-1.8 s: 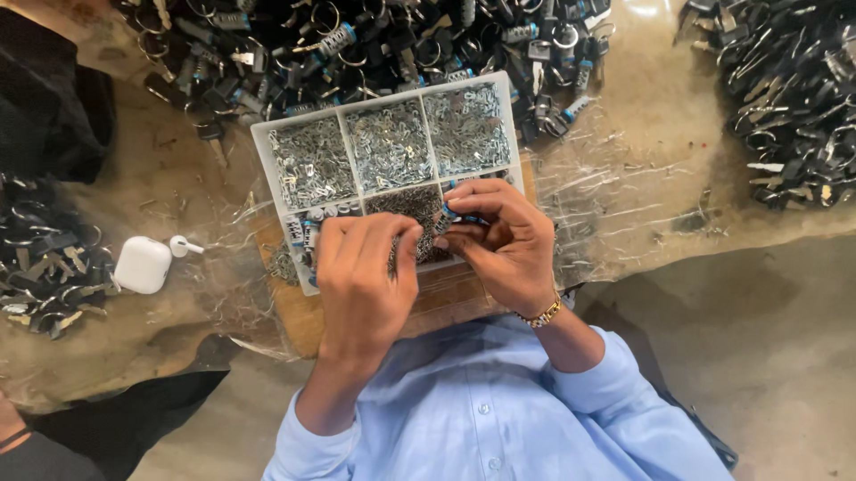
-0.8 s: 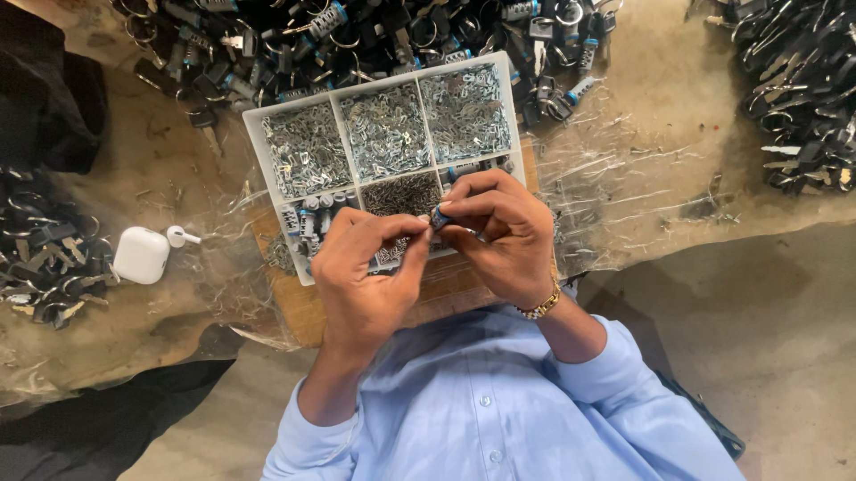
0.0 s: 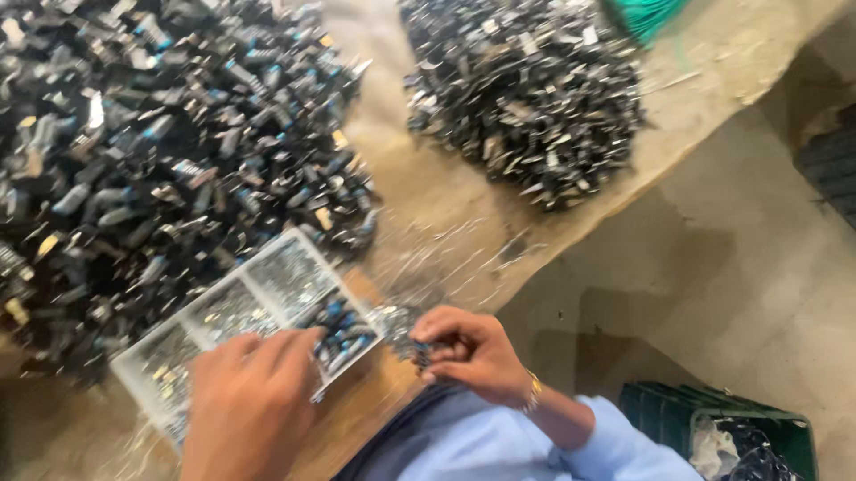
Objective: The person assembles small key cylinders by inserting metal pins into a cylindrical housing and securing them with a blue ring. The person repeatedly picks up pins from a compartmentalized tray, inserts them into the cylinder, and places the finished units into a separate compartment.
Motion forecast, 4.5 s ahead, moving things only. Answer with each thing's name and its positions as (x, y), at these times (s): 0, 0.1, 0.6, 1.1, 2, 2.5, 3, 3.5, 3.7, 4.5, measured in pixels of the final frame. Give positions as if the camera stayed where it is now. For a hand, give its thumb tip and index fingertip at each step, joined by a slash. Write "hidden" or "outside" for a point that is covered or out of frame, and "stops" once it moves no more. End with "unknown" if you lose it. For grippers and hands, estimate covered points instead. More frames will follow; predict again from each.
grey lock cylinder with blue ring: (421, 354) (448, 370) (459, 408) (401, 434) (416, 352) (425, 401) outside outside outside (343, 476)
pair of black-headed keys on a ring: hidden hidden (426, 147) (363, 290) (404, 370) (389, 382) stops
left hand: (308, 377)/(316, 337) (375, 347)/(392, 315) (426, 179)/(428, 169) (343, 311)/(346, 296) (385, 394)/(375, 382) (350, 465)/(345, 457) outside outside outside outside
right hand: (428, 373)/(422, 340) (453, 385)/(447, 354) (457, 425)/(456, 399) (405, 446)/(401, 422) (413, 368)/(419, 340) (426, 423)/(427, 392) outside/(355, 471) outside/(339, 475) outside/(338, 477) outside/(341, 466)

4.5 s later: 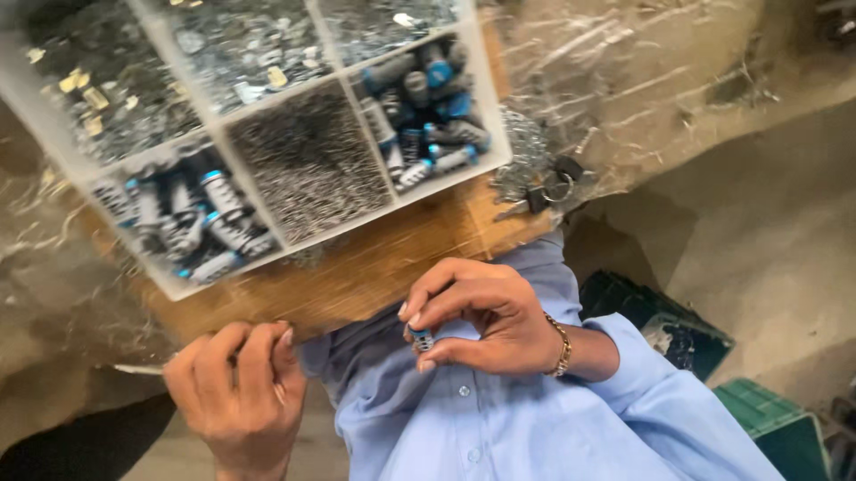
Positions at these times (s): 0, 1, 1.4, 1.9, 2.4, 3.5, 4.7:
grey lock cylinder with blue ring: (423, 339) (458, 318) (474, 319) (454, 356) (499, 337) (469, 346) (546, 332)
left hand: (284, 317)/(270, 320) (439, 336)/(424, 335) (469, 321)/(462, 311) (422, 390)/(434, 366) (434, 289)/(409, 248) (347, 348)/(343, 350) (483, 311)/(468, 268)
right hand: (433, 352)/(425, 324) (463, 340)/(455, 296) (475, 339)/(468, 296) (460, 378)/(446, 335) (502, 362)/(496, 317) (469, 368)/(466, 325) (549, 363)/(550, 315)

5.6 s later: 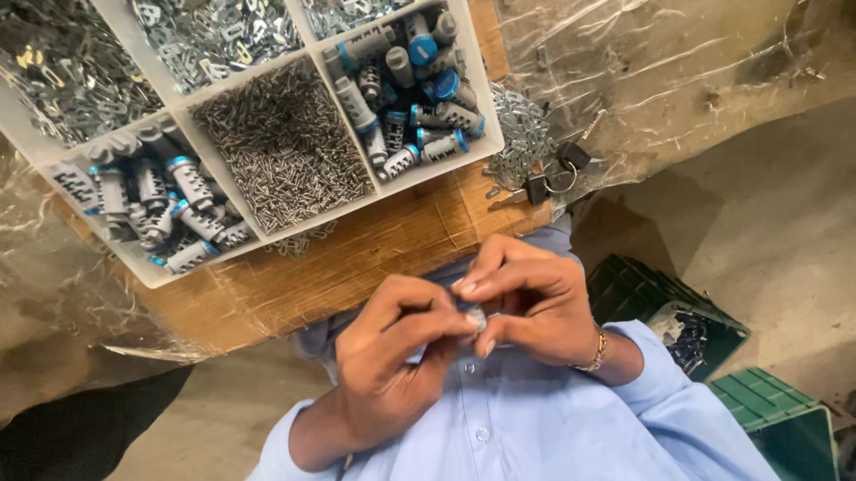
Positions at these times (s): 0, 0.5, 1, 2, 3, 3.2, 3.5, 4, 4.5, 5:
grey lock cylinder with blue ring: (473, 318) (476, 309) (512, 300) (537, 286) (487, 296) (473, 350) (488, 329) (501, 323) (508, 321) (488, 295)
left hand: (468, 333)/(462, 322) (467, 319)/(469, 305) (501, 303)/(496, 280) (468, 279)/(475, 256) (476, 321)/(485, 308) (477, 356)/(472, 340) (373, 305)/(369, 294) (430, 238)/(439, 209) (445, 220)/(438, 211) (431, 309)/(424, 304)
right hand: (480, 345)/(471, 297) (480, 336)/(475, 284) (516, 333)/(511, 282) (530, 314)/(537, 263) (489, 327)/(488, 285) (480, 359)/(469, 327) (492, 360)/(480, 313) (505, 353)/(500, 309) (512, 351)/(509, 304) (491, 320)/(488, 275)

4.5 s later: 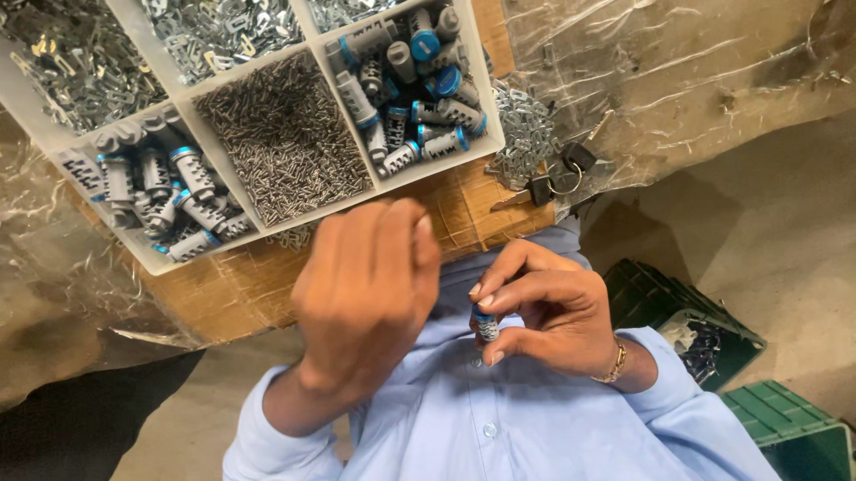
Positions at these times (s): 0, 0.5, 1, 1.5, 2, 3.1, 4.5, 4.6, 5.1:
grey lock cylinder with blue ring: (487, 325) (465, 297) (457, 296) (455, 308) (422, 338) (414, 310) (429, 302) (414, 295) (410, 293)
left hand: (419, 216)/(411, 207) (401, 309)/(390, 304) (430, 339)/(413, 334) (437, 340)/(429, 331) (258, 296)/(224, 274) (291, 307)/(276, 287) (255, 287)/(223, 262) (242, 287)/(226, 273) (384, 319)/(384, 306)
right hand: (490, 356)/(488, 307) (468, 323)/(464, 276) (461, 321)/(458, 278) (467, 331)/(464, 308) (435, 360)/(418, 325) (419, 331)/(407, 294) (435, 328)/(419, 277) (425, 324)/(408, 271) (414, 321)/(405, 272)

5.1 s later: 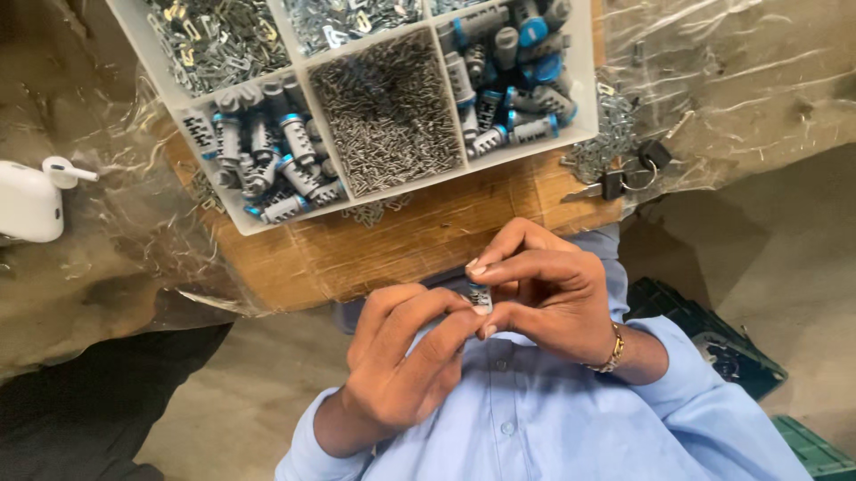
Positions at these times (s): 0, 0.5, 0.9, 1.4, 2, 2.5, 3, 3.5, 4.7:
grey lock cylinder with blue ring: (480, 297) (639, 284) (609, 271) (470, 345) hidden hidden hidden hidden hidden
pair of black-headed keys on a ring: (634, 171) (634, 171) (416, 290) (400, 352) hidden hidden hidden hidden hidden
grey lock cylinder with blue ring: hidden hidden hidden hidden hidden (474, 73) (405, 53) (437, 83) (405, 128)
left hand: (461, 318)/(472, 306) (604, 299)/(608, 259) (485, 283)/(444, 254) (459, 366)/(439, 347) (390, 174)/(380, 150) (405, 135)/(383, 115) (368, 137)/(359, 107) (386, 137)/(367, 97) (391, 154)/(375, 134)
right hand: (480, 322)/(478, 278) (643, 278)/(665, 257) (601, 264)/(625, 251) (484, 347)/(482, 336) (480, 150)/(441, 105) (493, 85)/(466, 40) (420, 93)/(389, 9) (437, 128)/(415, 35) (423, 136)/(397, 106)

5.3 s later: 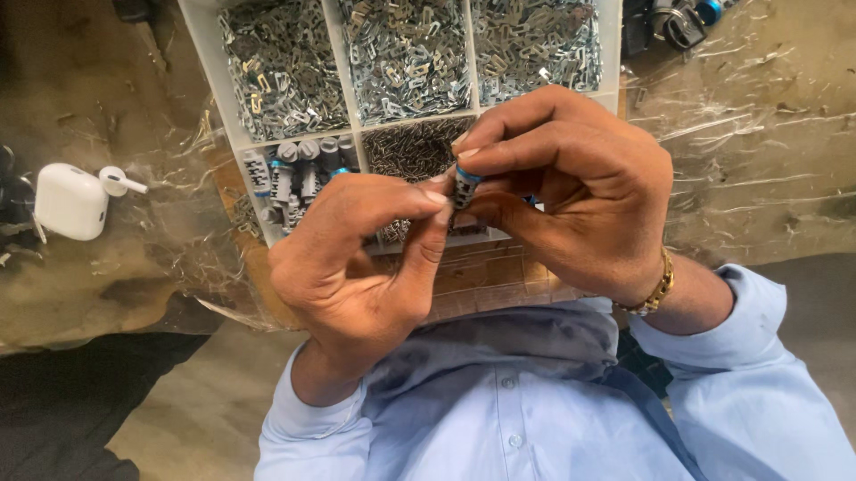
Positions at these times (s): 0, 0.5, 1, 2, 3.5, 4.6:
grey lock cylinder with blue ring: (464, 187) (465, 194) (459, 211) (465, 179) (463, 205) (458, 190)
left hand: (438, 209)/(423, 200) (444, 208)/(426, 205) (444, 222)/(414, 229) (432, 187)/(422, 177) (446, 212)/(430, 208) (435, 200)/(431, 183)
right hand: (463, 192)/(471, 157) (462, 210)/(461, 171) (461, 231)/(457, 198) (470, 193)/(474, 150) (463, 216)/(474, 191) (459, 218)/(461, 169)

